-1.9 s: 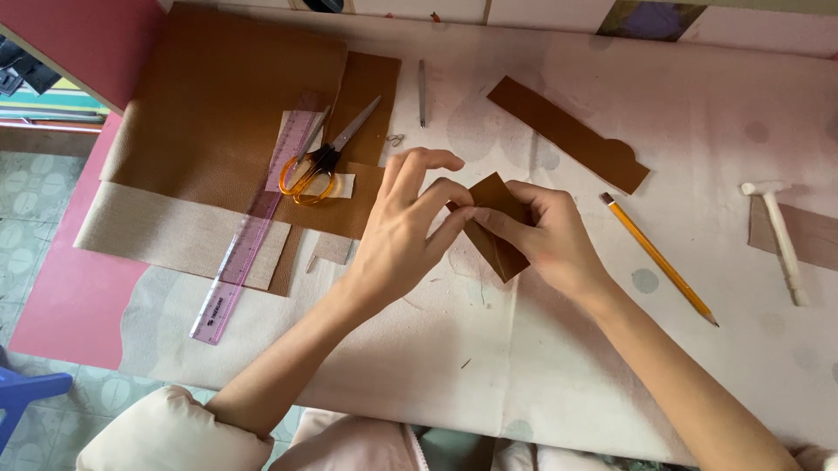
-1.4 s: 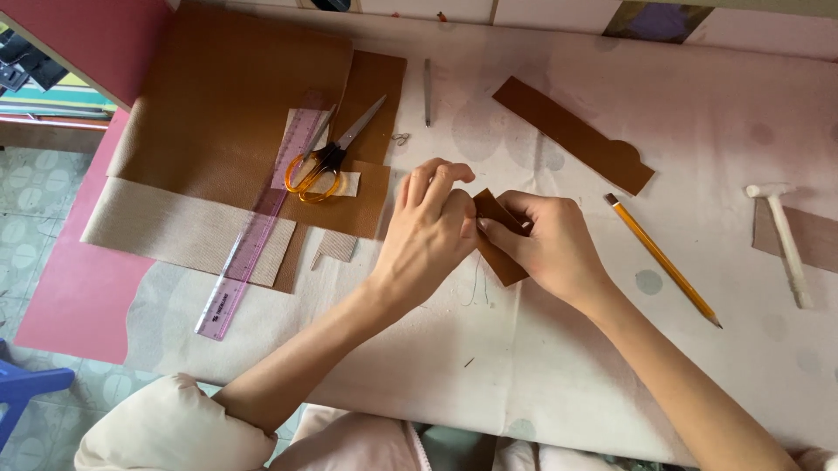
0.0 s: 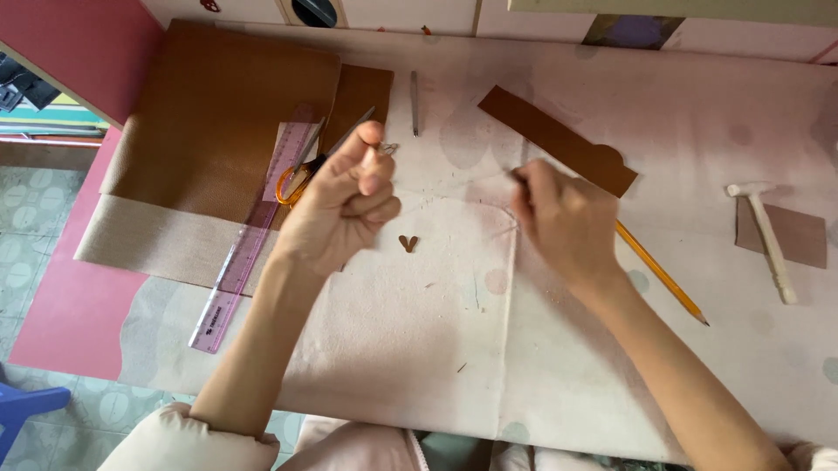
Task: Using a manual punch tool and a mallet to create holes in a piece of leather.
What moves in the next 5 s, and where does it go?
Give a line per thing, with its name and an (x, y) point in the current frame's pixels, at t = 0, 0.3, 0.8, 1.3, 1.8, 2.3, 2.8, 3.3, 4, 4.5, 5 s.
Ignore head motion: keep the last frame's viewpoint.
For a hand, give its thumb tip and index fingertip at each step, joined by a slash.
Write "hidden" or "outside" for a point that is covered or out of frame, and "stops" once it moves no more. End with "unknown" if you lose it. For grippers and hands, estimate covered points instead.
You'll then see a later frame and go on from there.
small brown leather rectangle: (524, 186) (613, 135) (633, 144) (586, 161) (500, 209) (497, 227) (494, 215) (495, 218) (489, 223) (481, 219) (480, 222)
sewing needle with thread: (381, 148) (328, 126) (269, 103) (358, 132) (465, 219) (471, 210) (466, 207) (469, 202) (466, 203) (459, 205) (459, 209)
left hand: (376, 162)/(380, 130) (326, 137)/(319, 118) (265, 110)/(246, 106) (343, 150)/(362, 122) (469, 221)/(456, 214) (461, 224)/(463, 218) (455, 210)/(461, 207) (457, 210)/(459, 212) (456, 212)/(459, 213) (459, 207)/(468, 209) (456, 219)/(476, 208)
right hand: (516, 184)/(530, 181) (609, 127)/(631, 151) (623, 122)/(627, 130) (573, 138)/(569, 140) (479, 189)/(487, 189) (473, 202)/(479, 195) (480, 194)/(489, 183) (477, 198)/(486, 187) (472, 209)/(477, 197) (489, 209)/(477, 207) (512, 217)/(479, 214)

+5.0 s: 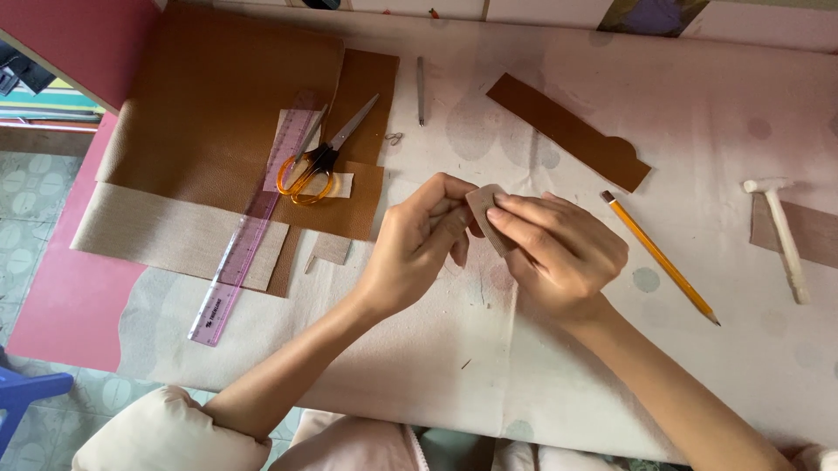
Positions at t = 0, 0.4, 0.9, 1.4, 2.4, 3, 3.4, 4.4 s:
small brown leather rectangle: (490, 217) (496, 223) (493, 216) (494, 212) (523, 172) (528, 166) (514, 180) (496, 209)
sewing needle with thread: (467, 203) (479, 204) (477, 198) (479, 202) hidden hidden (499, 229) (478, 195)
left hand: (464, 213)/(485, 202) (472, 213)/(469, 214) (458, 209)/(471, 204) (468, 219)/(468, 223) (502, 275)/(478, 257) (458, 274)/(468, 267) (490, 244)/(494, 237) (460, 212)/(472, 207)
right hand: (524, 212)/(489, 209) (487, 207)/(494, 202) (491, 207)/(500, 208) (492, 203)/(504, 203) (536, 159)/(550, 161) (538, 154)/(553, 147) (529, 161)/(539, 155) (493, 193)/(497, 180)

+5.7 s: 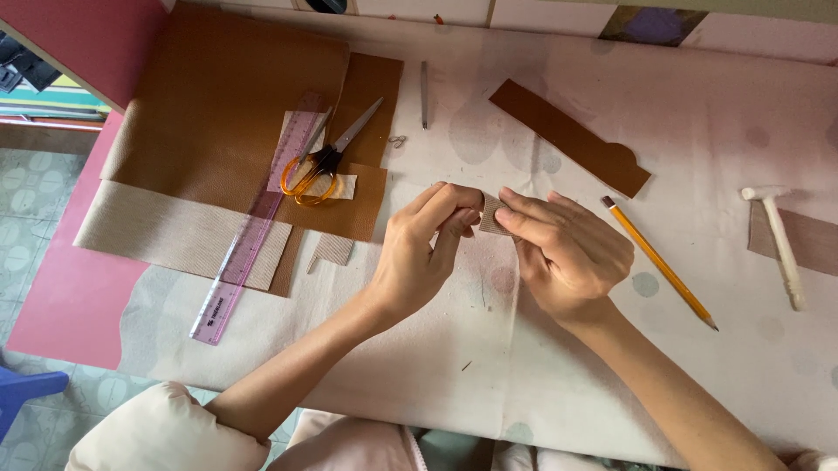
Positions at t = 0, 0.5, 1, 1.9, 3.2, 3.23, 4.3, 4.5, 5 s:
small brown leather rectangle: (495, 216) (502, 205) (492, 207) (494, 205) (502, 238) (502, 238) (486, 214) (476, 236) (476, 254)
sewing needle with thread: (479, 213) (481, 205) (479, 203) (481, 209) (489, 232) (489, 232) (468, 201) (465, 201) (460, 199)
left hand: (468, 208)/(481, 212) (470, 209)/(482, 204) (460, 218)/(477, 203) (479, 214)/(492, 185) (470, 232)/(483, 234) (470, 233)/(483, 234) (454, 204)/(463, 198) (464, 195)/(468, 214) (453, 191)/(465, 205)
right hand: (512, 208)/(499, 212) (502, 197)/(509, 192) (494, 200)/(497, 205) (514, 188)/(501, 192) (521, 235)/(500, 238) (520, 235)/(500, 238) (491, 213)/(490, 212) (477, 221)/(483, 210) (473, 223)/(469, 220)

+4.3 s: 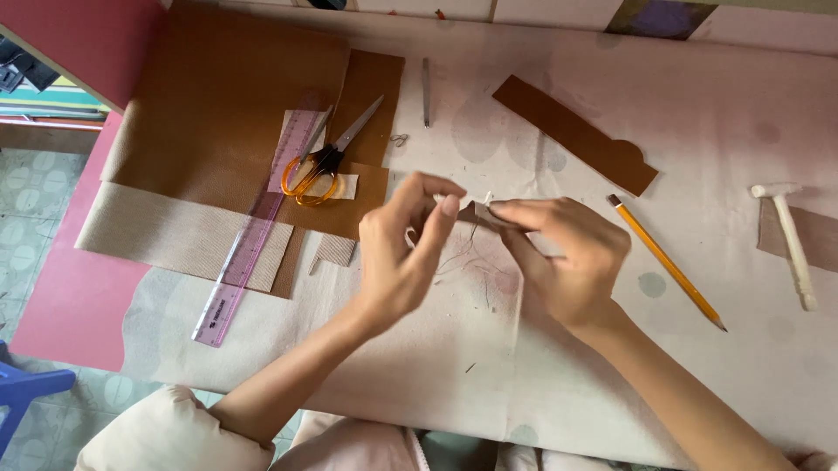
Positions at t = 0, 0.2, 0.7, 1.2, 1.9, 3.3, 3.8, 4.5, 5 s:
small brown leather rectangle: (487, 215) (477, 236) (478, 254) (496, 244) (503, 222) (532, 220) (558, 239) (560, 240) (564, 242)
sewing needle with thread: (469, 201) (466, 201) (461, 198) (379, 134) hidden (330, 114) (497, 203) (503, 215) (503, 217)
left hand: (455, 204)/(463, 198) (464, 195)/(468, 214) (454, 190)/(466, 205) (375, 141)/(385, 143) (492, 281)/(499, 267) (295, 143)/(317, 126) (479, 215)/(491, 207) (485, 219)/(498, 213) (484, 219)/(499, 213)
right hand: (492, 213)/(491, 212) (478, 221)/(484, 209) (474, 223)/(469, 220) (490, 212)/(488, 209) (498, 198)/(503, 196) (529, 184)/(512, 173) (525, 206)/(507, 201) stops

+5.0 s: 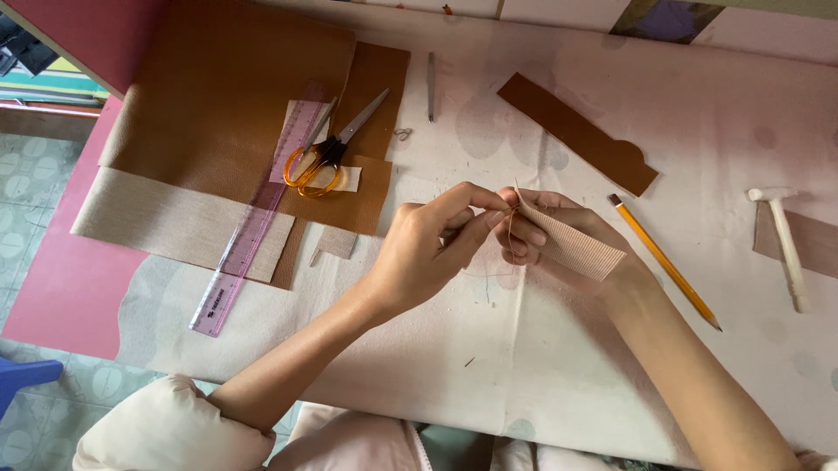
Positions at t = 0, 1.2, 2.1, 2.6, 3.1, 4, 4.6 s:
small brown leather rectangle: (566, 239) (529, 239) (515, 238) stops
sewing needle with thread: (508, 212) (498, 206) (490, 207) (492, 208) (488, 209) stops
left hand: (489, 214)/(504, 208) (481, 212)/(498, 208) (475, 203)/(490, 207) stops
right hand: (526, 204)/(508, 203) (511, 200)/(499, 203) (514, 205)/(505, 205) (515, 204)/(505, 205) (515, 201)/(498, 203) (505, 213)/(496, 198) (497, 224)/(491, 203)

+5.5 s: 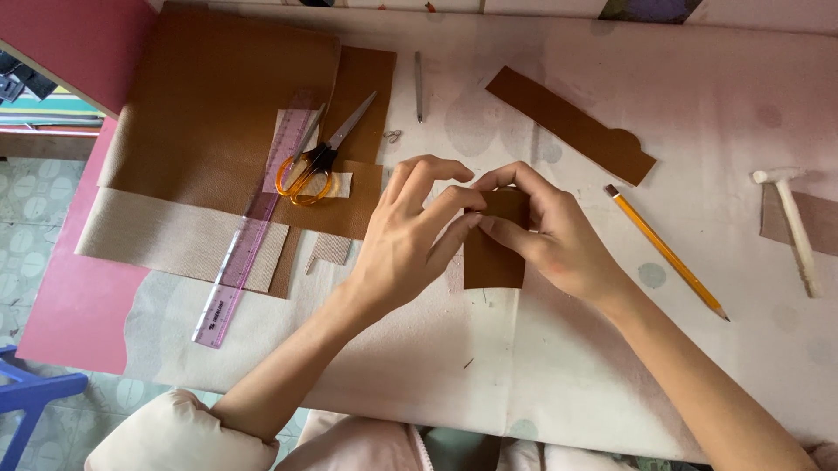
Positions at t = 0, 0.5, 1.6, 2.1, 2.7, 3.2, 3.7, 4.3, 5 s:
small brown leather rectangle: (495, 239) (489, 254) (500, 227) (487, 244) (489, 199) (461, 202) (507, 182) (511, 244) (502, 262)
sewing needle with thread: (479, 215) hidden (480, 207) (459, 200) (451, 195) (467, 206) (484, 279) (375, 154) (419, 170)
left hand: (476, 213)/(480, 205) (492, 229)/(490, 238) (471, 209)/(480, 208) (438, 201)/(440, 195) (442, 201)/(441, 192) (463, 217)/(463, 215) (480, 286)/(482, 292) (360, 155)/(364, 160) (398, 184)/(418, 169)
right hand: (484, 225)/(474, 196) (475, 224)/(469, 221) (490, 195)/(483, 193) (477, 207)/(464, 228) (495, 188)/(491, 175) (479, 206)/(481, 206) (526, 161)/(537, 166) (497, 199)/(484, 202) (508, 212)/(508, 192)

